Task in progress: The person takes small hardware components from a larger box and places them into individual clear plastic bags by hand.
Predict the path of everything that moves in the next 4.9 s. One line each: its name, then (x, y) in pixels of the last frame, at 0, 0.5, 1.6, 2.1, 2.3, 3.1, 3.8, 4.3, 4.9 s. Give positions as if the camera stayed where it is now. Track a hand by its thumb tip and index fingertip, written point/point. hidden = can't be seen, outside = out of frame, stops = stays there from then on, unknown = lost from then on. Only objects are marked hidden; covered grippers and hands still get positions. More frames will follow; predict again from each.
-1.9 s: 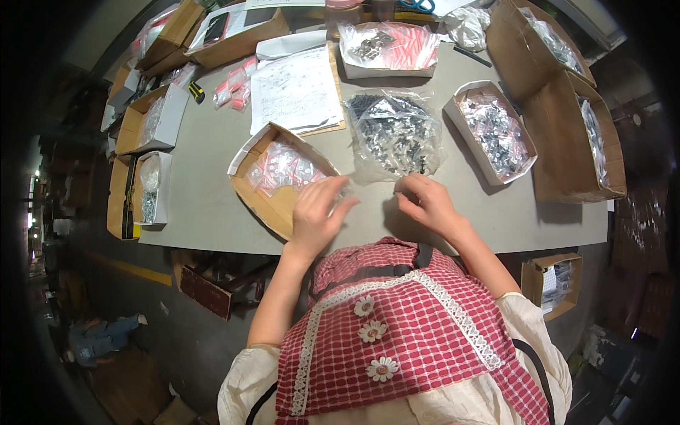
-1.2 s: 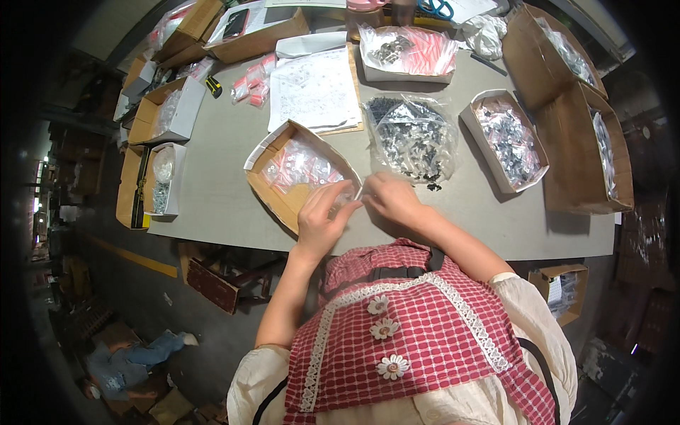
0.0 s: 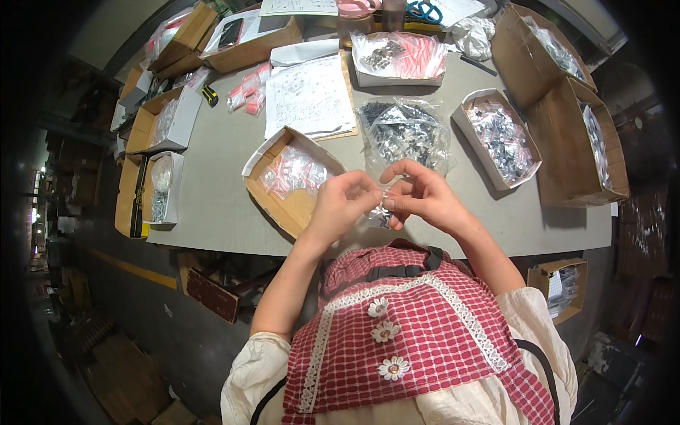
small clear zip bag: (380, 212) (387, 212) (350, 207) (365, 210) (376, 212) (388, 223) (391, 205) (398, 210) (402, 209)
left hand: (376, 192)/(375, 196) (382, 201)/(379, 204) (349, 204)/(346, 201) (366, 204)/(366, 204) (373, 209)/(371, 204) (387, 218)/(382, 224) (396, 215)/(393, 197) (404, 218)/(400, 201) (409, 218)/(406, 199)
right hand: (388, 197)/(386, 188) (393, 207)/(399, 217) (364, 199)/(364, 196) (377, 204)/(377, 202) (384, 209)/(384, 210) (395, 218)/(400, 223) (435, 192)/(439, 188) (433, 200)/(435, 193) (443, 201)/(443, 188)

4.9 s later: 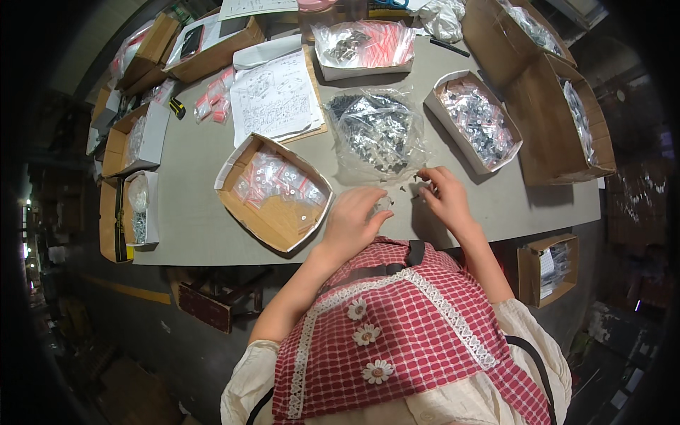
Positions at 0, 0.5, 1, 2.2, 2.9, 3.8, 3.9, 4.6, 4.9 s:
small clear zip bag: hidden hidden hidden hidden (294, 209) (364, 220) (365, 219) (377, 203) (366, 201)
left hand: (387, 213)/(382, 194) (386, 211)/(381, 193) (381, 213)/(382, 192) (371, 197)/(369, 202) (296, 213)/(292, 216) (364, 212)/(358, 217) (365, 213)/(358, 218) (375, 215)/(372, 197) (369, 209)/(366, 193)
right hand: (422, 191)/(420, 177) (427, 187)/(428, 181) (392, 206)/(392, 194) (393, 204)/(394, 210) (388, 185)/(383, 181) (365, 220)/(374, 223) (367, 221)/(375, 224) (387, 196)/(389, 202) (395, 180)/(389, 172)

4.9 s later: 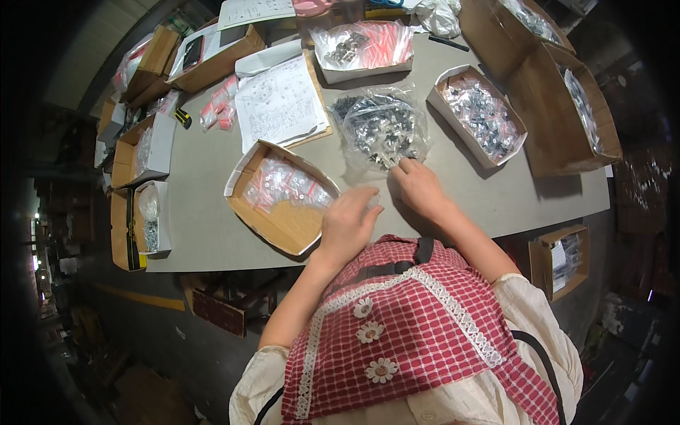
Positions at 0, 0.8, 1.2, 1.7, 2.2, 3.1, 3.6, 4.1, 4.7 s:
small clear zip bag: (374, 200) (397, 198) (386, 200) (393, 201) (400, 187) (394, 206) (387, 196) hidden hidden
small clear zip bag: hidden hidden hidden hidden hidden hidden hidden (306, 195) (337, 206)
left hand: (377, 208)/(374, 192) (400, 204)/(397, 184) (394, 203)/(390, 185) (393, 207)/(394, 186) (387, 205)/(387, 189) (389, 189)/(390, 196) (372, 184)/(377, 189) (315, 196)/(300, 200) (339, 209)/(338, 206)
right hand: (402, 179)/(396, 170) (410, 190)/(402, 184) (422, 196)/(418, 187) (403, 202)/(396, 191) (417, 180)/(413, 179) (398, 193)/(401, 203) (404, 195)/(398, 192) (437, 166)/(430, 158) (348, 206)/(341, 190)

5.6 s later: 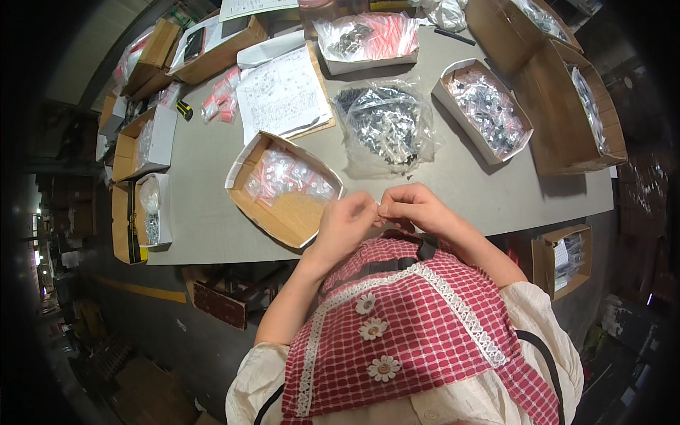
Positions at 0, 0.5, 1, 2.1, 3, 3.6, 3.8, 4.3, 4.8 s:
small clear zip bag: (379, 217) (390, 197) (376, 190) (374, 191) (381, 196) (389, 212) (390, 218) hidden hidden
left hand: (379, 210)/(373, 216) (391, 203)/(388, 185) (382, 198)/(374, 181) (380, 198)/(374, 182) (386, 198)/(384, 181) (385, 196)/(381, 201) (387, 199)/(385, 204) (321, 186)/(304, 182) (292, 180)/(303, 188)
right hand: (383, 212)/(389, 221) (395, 189)/(399, 199) (407, 178)/(409, 171) (405, 181)/(405, 174) (394, 191)/(395, 181) (392, 201)/(395, 202) (393, 202)/(398, 208) (441, 153)/(437, 147) (379, 177)/(373, 170)

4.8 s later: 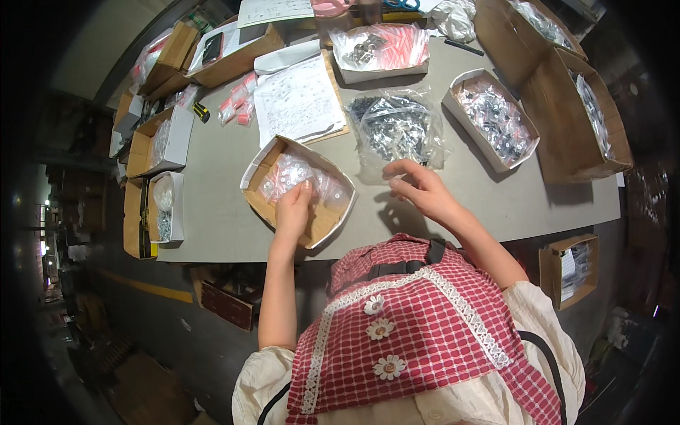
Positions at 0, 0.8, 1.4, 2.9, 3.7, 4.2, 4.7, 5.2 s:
small clear zip bag: (307, 188) (360, 198) (396, 210) (414, 198) (404, 200) (409, 200) (411, 209) (406, 219)
left hand: (306, 183)/(317, 192) (358, 189)/(356, 190) (390, 213)/(384, 208) (419, 209)/(415, 188) (413, 206)/(408, 188) (409, 208)/(409, 186) (403, 197)/(405, 198) (404, 202)/(404, 208)
right hand: (391, 182)/(385, 175) (381, 200)/(387, 205) (403, 205)/(410, 204) (427, 195)/(421, 182) (435, 181)/(434, 174) (417, 201)/(418, 192) (421, 195)/(417, 191) (411, 206)/(410, 205)

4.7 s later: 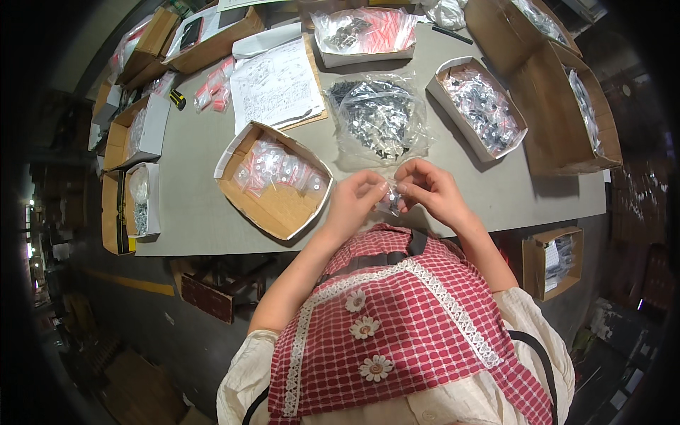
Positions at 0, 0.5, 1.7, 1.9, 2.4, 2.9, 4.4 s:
small clear zip bag: hidden hidden hidden hidden hidden (300, 182) (382, 196)
left hand: (383, 186)/(384, 187) (384, 191)/(384, 198) (302, 183)/(286, 186) (293, 179)/(289, 184) (289, 180)/(275, 178) (293, 167)/(308, 177) (380, 197)/(373, 188)
right hand: (402, 184)/(398, 180) (391, 196)/(390, 194) (425, 161)/(420, 156) (400, 173)/(395, 169) (378, 179)/(372, 172) (350, 186)/(345, 179) (390, 190)/(397, 190)

